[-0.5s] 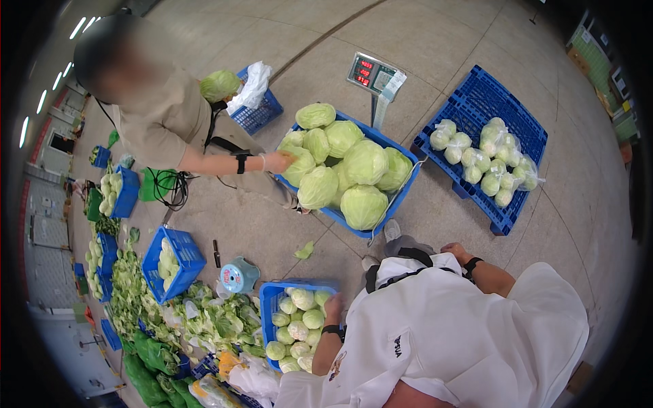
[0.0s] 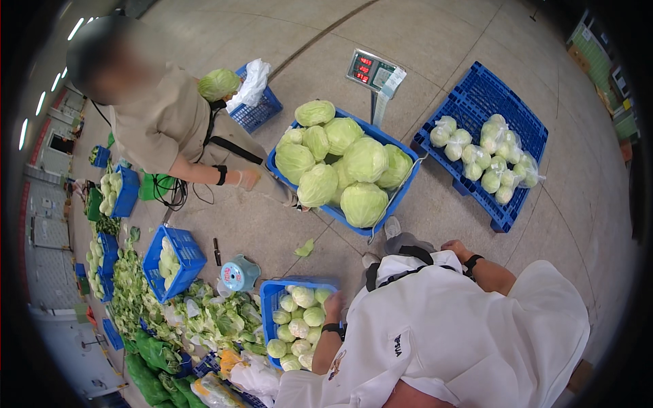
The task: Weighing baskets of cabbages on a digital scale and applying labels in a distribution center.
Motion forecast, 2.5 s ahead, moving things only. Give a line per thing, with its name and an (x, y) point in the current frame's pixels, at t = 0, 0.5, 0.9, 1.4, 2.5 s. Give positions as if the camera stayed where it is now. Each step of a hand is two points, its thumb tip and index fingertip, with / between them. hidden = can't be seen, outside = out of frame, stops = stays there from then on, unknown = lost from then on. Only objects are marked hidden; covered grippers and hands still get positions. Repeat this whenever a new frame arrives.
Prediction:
left hand: (340, 291)/(342, 292) (341, 292)/(343, 293) (326, 273)/(327, 274) (291, 175)/(289, 174) (286, 122)/(289, 135)
right hand: (442, 249)/(441, 251) (445, 250)/(444, 252) (419, 210)/(419, 208) (396, 193)/(396, 196) (408, 201)/(409, 207)

